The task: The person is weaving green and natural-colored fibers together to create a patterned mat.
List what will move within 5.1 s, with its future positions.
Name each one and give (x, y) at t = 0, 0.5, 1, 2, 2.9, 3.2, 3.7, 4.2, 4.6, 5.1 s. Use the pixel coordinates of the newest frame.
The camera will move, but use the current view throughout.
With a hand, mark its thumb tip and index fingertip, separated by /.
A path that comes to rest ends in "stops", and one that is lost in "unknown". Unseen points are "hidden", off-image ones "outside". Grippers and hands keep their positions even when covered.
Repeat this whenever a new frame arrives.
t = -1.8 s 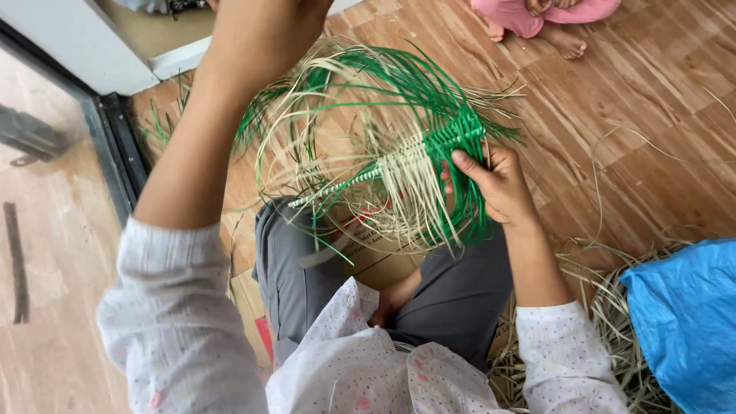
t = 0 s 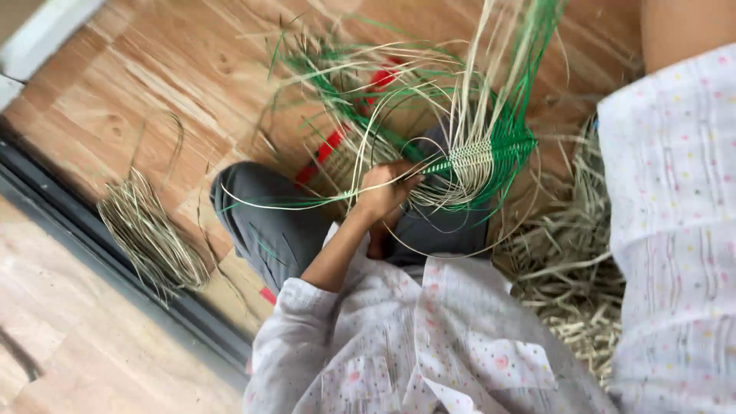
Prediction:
green and natural fiber mat weaving: (477, 156) (448, 191) (455, 187) outside (395, 190) (407, 186) (395, 194) (395, 195) (383, 185) (383, 187)
left hand: (417, 183)/(420, 178) (402, 194)/(401, 188) unknown
right hand: (512, 14)/(472, 47) (490, 200)/(496, 179) (499, 193)/(501, 174) outside (439, 175)/(433, 156) (451, 186)/(455, 171) (438, 184)/(440, 167) (434, 180)/(437, 165) (426, 176)/(430, 163) (430, 180)/(433, 167)

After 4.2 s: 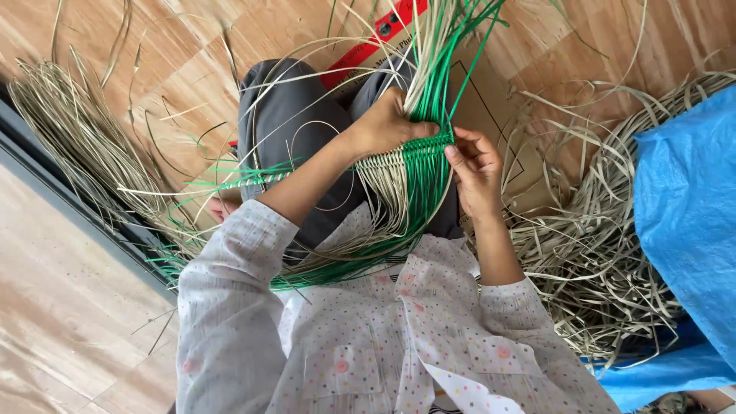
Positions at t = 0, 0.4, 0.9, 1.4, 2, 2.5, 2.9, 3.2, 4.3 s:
green and natural fiber mat weaving: (397, 153) (386, 140) (385, 139) (388, 138) (384, 133) (381, 134) stops
left hand: (432, 128)/(415, 129) (383, 66)/(366, 65) (349, 137)/(332, 128) (335, 139)/(316, 114) (353, 137)/(344, 113) (352, 139)/(350, 139) (353, 139)/(354, 137) (350, 128)/(354, 125) (353, 122)/(353, 127)
right hand: (447, 146)/(455, 128) (439, 139)/(449, 124) (441, 141)/(449, 125) (448, 140)/(456, 124) (417, 132)/(414, 124) (369, 130)/(361, 121) (361, 131)/(365, 125) (366, 132)/(369, 125) (372, 133)/(363, 128)

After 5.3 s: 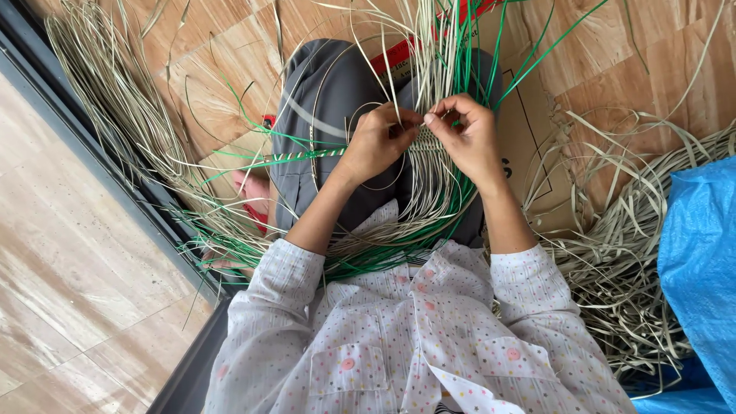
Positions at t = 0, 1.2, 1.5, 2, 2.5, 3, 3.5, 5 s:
green and natural fiber mat weaving: (432, 141) (433, 142) (431, 144) (431, 144) (433, 146) (434, 146) (443, 146) (446, 154)
left hand: (416, 128)/(419, 122) (412, 113)/(409, 123) (416, 122)/(419, 124) (411, 124)/(401, 132) (423, 129)/(422, 130) (413, 134)/(418, 133) (419, 140)/(422, 137) (430, 154)/(420, 148)
right hand: (428, 117)/(431, 112) (422, 131)/(420, 126) (426, 133)/(428, 128) (427, 139)/(427, 130) (426, 125)/(429, 112) (434, 127)/(434, 121) (484, 141)/(498, 125) (485, 151)/(501, 125)

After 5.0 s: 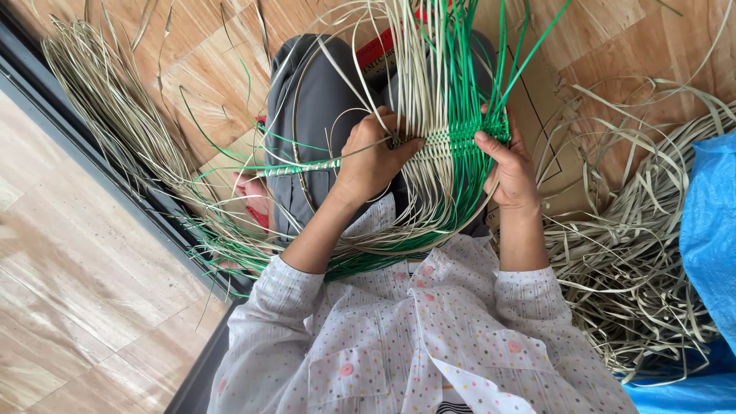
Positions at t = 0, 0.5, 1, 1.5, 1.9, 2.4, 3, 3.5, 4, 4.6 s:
green and natural fiber mat weaving: (439, 143) (436, 141) (428, 144) (428, 143) (432, 139) (421, 135) (412, 134) (415, 137) (417, 136) (405, 147)
left hand: (419, 144)/(408, 139) (415, 138)/(407, 139) (408, 138)/(405, 136) (413, 143)/(406, 137) (417, 135)/(407, 136) (409, 138)/(389, 144) (394, 145)/(378, 150) (395, 141)/(365, 158) (399, 134)/(376, 152) (413, 145)/(403, 142)
right hand: (483, 135)/(499, 106) (475, 132)/(491, 102) (472, 142)/(473, 125) (467, 138)/(469, 119) (466, 132)/(470, 115) (469, 121)/(472, 110) (461, 112)/(471, 96) (464, 120)/(473, 93) (463, 119)/(472, 100) (428, 130)/(456, 90)

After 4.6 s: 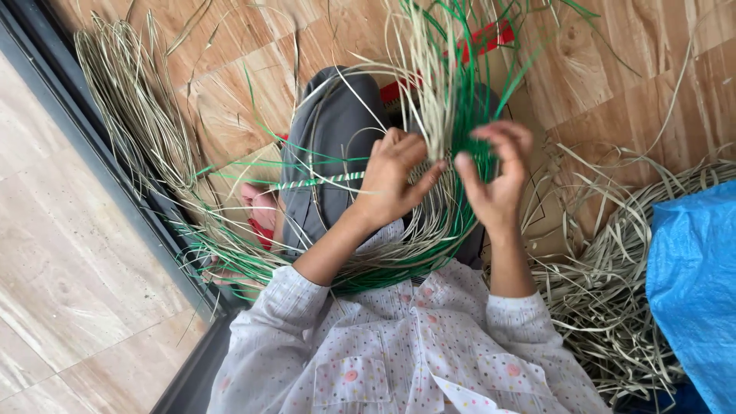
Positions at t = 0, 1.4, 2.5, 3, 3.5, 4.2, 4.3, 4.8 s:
green and natural fiber mat weaving: (437, 167) (440, 165) (453, 141) (449, 132) (450, 141) (455, 147) (454, 152) (453, 153)
left hand: (445, 165)/(435, 162) (473, 135)/(461, 71) (476, 29)/(492, 27) unknown
right hand: (456, 155)/(482, 124) (441, 159)/(454, 129) (380, 184)/(397, 126) (475, 204)/(469, 204) (497, 287)/(487, 289) (502, 145)/(501, 138) (486, 140)/(489, 141) (479, 153)/(482, 132)

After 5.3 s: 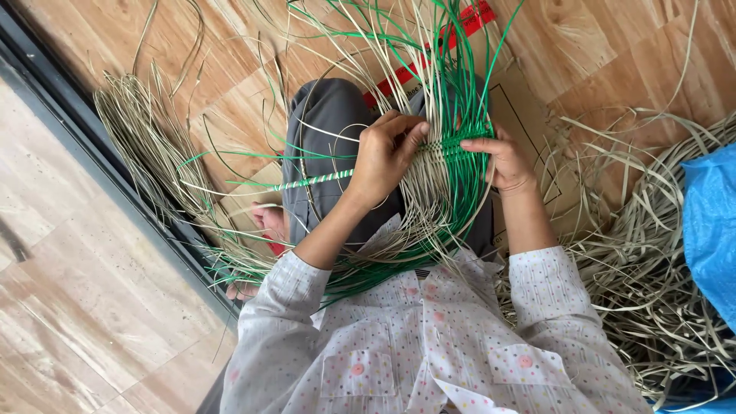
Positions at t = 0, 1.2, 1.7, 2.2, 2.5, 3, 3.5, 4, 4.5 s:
green and natural fiber mat weaving: (432, 151) (428, 143) (426, 143) (425, 143) (431, 142) (420, 122) (425, 129) (413, 131) (412, 135)
left hand: (426, 124)/(428, 123) (421, 125)/(417, 128) (415, 130)/(420, 127) (429, 130)/(425, 129) (326, 240)/(333, 245) (305, 288)/(303, 272) (296, 274)/(296, 246) (352, 171)/(359, 158) (426, 132)/(421, 111)
right hand: (458, 147)/(461, 123) (449, 135)/(457, 112) (449, 134)/(456, 112) (451, 136)/(455, 114) (461, 130)/(467, 108) (456, 106)/(452, 89) (465, 113)/(459, 95) (446, 118)/(449, 94) (444, 125)/(448, 101)

